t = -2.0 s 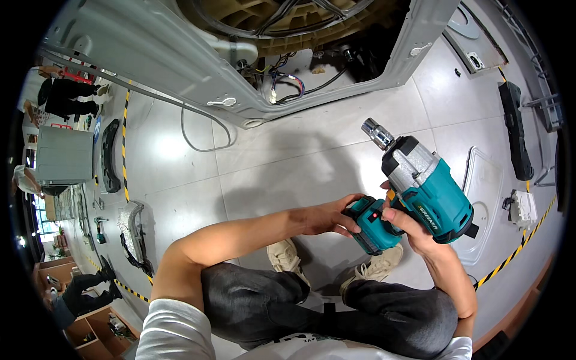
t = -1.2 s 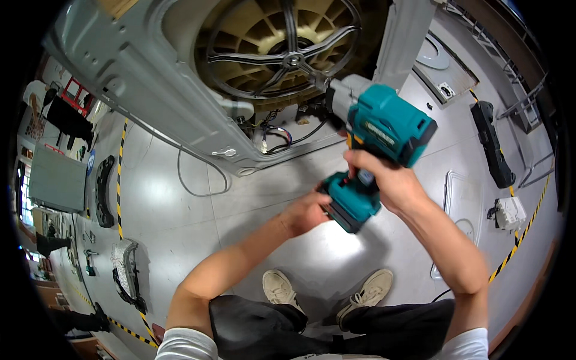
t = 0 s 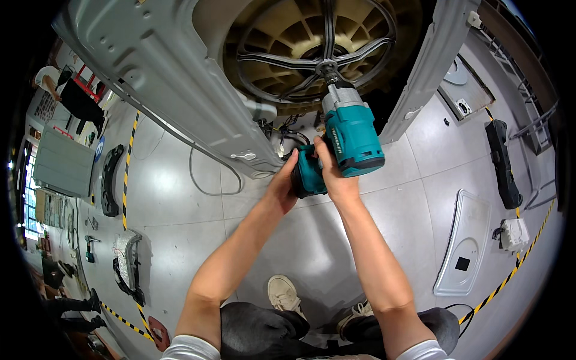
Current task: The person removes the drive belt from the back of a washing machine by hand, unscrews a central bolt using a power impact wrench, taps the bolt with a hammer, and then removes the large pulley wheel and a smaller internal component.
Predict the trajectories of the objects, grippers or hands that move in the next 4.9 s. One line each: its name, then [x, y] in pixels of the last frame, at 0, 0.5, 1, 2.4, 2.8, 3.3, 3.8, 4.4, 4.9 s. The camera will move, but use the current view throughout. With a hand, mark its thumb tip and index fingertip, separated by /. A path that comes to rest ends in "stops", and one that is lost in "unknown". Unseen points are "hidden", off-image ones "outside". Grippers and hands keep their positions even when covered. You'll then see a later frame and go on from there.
teal cordless impact wrench: [347, 135] [338, 132] [343, 133] [379, 126] [377, 130] [359, 135] [357, 135] [353, 140] [355, 143]
left hand: [296, 152]/[311, 152] [302, 155]/[302, 152] [342, 215]/[333, 173] [361, 309]/[364, 293] [351, 310]/[355, 297] [350, 318]/[352, 294] [347, 313]/[347, 294] [345, 314]/[347, 293] [349, 314]/[352, 289]
right hand: [316, 139]/[318, 142] [333, 138]/[340, 126] [329, 142]/[335, 129] [344, 126]/[346, 114] [347, 127]/[346, 126] [332, 139]/[336, 128] [330, 138]/[332, 128] [326, 139]/[327, 134] [327, 141]/[329, 140]

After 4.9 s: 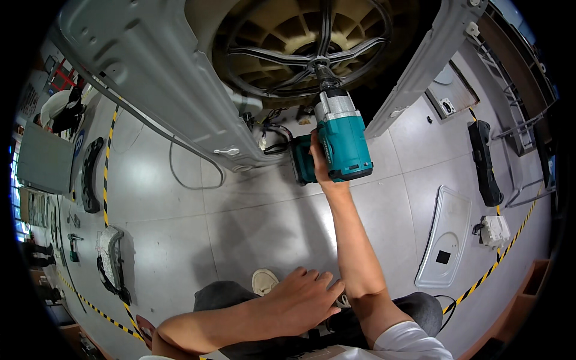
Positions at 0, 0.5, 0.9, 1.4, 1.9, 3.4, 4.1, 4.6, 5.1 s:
teal cordless impact wrench: [340, 140] [343, 149] [379, 160] [438, 176] [422, 276] [401, 336] [411, 308] [410, 304] [395, 306]
left hand: [336, 309]/[338, 285] [339, 311]/[340, 286] [332, 302]/[331, 275] [323, 256]/[322, 239] [296, 142]/[289, 141] [253, 103]/[246, 99] [296, 129]/[297, 124] [334, 253]/[334, 251] [344, 232]/[346, 222]
right hand: [312, 138]/[314, 136] [316, 147]/[317, 144] [351, 158]/[355, 141] [422, 188]/[418, 173] [413, 282]/[411, 272] [411, 303]/[410, 295] [405, 312]/[407, 303] [403, 310]/[401, 304] [391, 311]/[387, 310]

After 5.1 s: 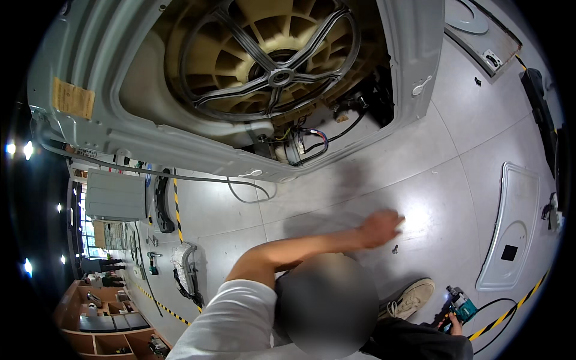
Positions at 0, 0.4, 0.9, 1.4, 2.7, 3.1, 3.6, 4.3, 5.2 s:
teal cordless impact wrench: [458, 307] [461, 303] [438, 318] stops
left hand: [397, 233]/[399, 221] [273, 129]/[277, 128] [211, 90]/[230, 90] [218, 86]/[232, 93] [216, 87]/[231, 95] [217, 90]/[234, 97] [214, 93]/[230, 99] [250, 110]/[265, 112] [250, 92]/[236, 74]
right hand: [451, 314]/[448, 312] [458, 312]/[456, 314] [390, 121]/[396, 131] [311, 29]/[316, 50] [311, 33]/[316, 49] [312, 34]/[315, 48] [313, 40]/[318, 61] [269, 42]/[294, 47] [301, 92]/[317, 86]

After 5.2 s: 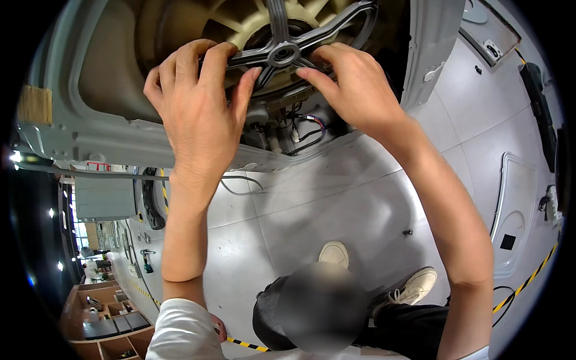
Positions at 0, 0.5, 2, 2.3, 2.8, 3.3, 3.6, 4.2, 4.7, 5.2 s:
left hand: [247, 70]/[231, 49] [241, 65]/[236, 48] [241, 67]/[233, 50] [240, 70]/[234, 51] [242, 69]/[235, 54] [239, 77]/[229, 62] [235, 74]/[244, 89] [224, 53]/[238, 71] [391, 231]/[391, 223] [396, 233]/[397, 227]
right hand: [305, 71]/[323, 65] [297, 70]/[318, 65] [304, 74]/[313, 65] [303, 77]/[314, 71] [334, 4]/[333, 34] [326, 5]/[337, 34] [326, 6]/[334, 31] [333, 2]/[331, 33] [478, 222]/[475, 227] [444, 317]/[450, 318]

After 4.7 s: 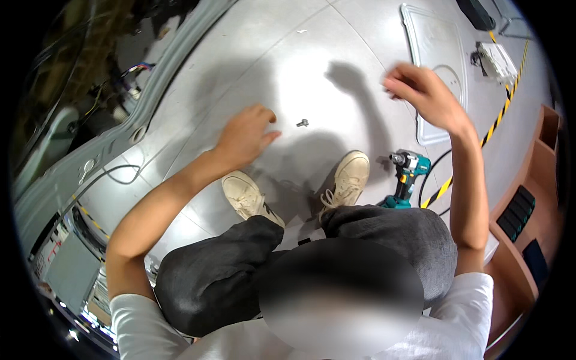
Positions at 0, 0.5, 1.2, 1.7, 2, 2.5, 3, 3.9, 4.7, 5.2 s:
short steel hex bolt: [302, 123] [302, 124] [346, 153] [345, 142] [336, 107] [58, 66] hidden hidden hidden hidden
left hand: [276, 134]/[270, 125] [295, 129]/[291, 122] [332, 158]/[328, 152] [341, 144]/[335, 137] [334, 104]/[334, 107] [57, 63]/[69, 60] unknown
right hand: [388, 83]/[388, 90] [406, 194]/[414, 192] [353, 154]/[351, 144] [351, 148]/[351, 139] [336, 111]/[340, 106] [302, 93]/[304, 79] [296, 139]/[296, 131] [297, 134]/[298, 126] [416, 167]/[419, 170] [387, 186]/[400, 182]

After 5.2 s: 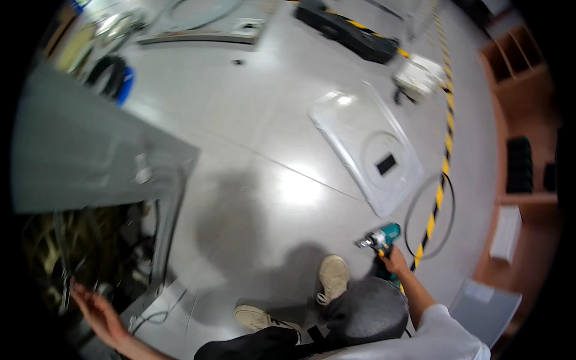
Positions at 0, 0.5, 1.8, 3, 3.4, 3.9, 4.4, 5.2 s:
left hand: [75, 294]/[70, 275] [102, 286]/[107, 288] unknown
right hand: [380, 257]/[392, 248] [418, 288]/[422, 273] unknown

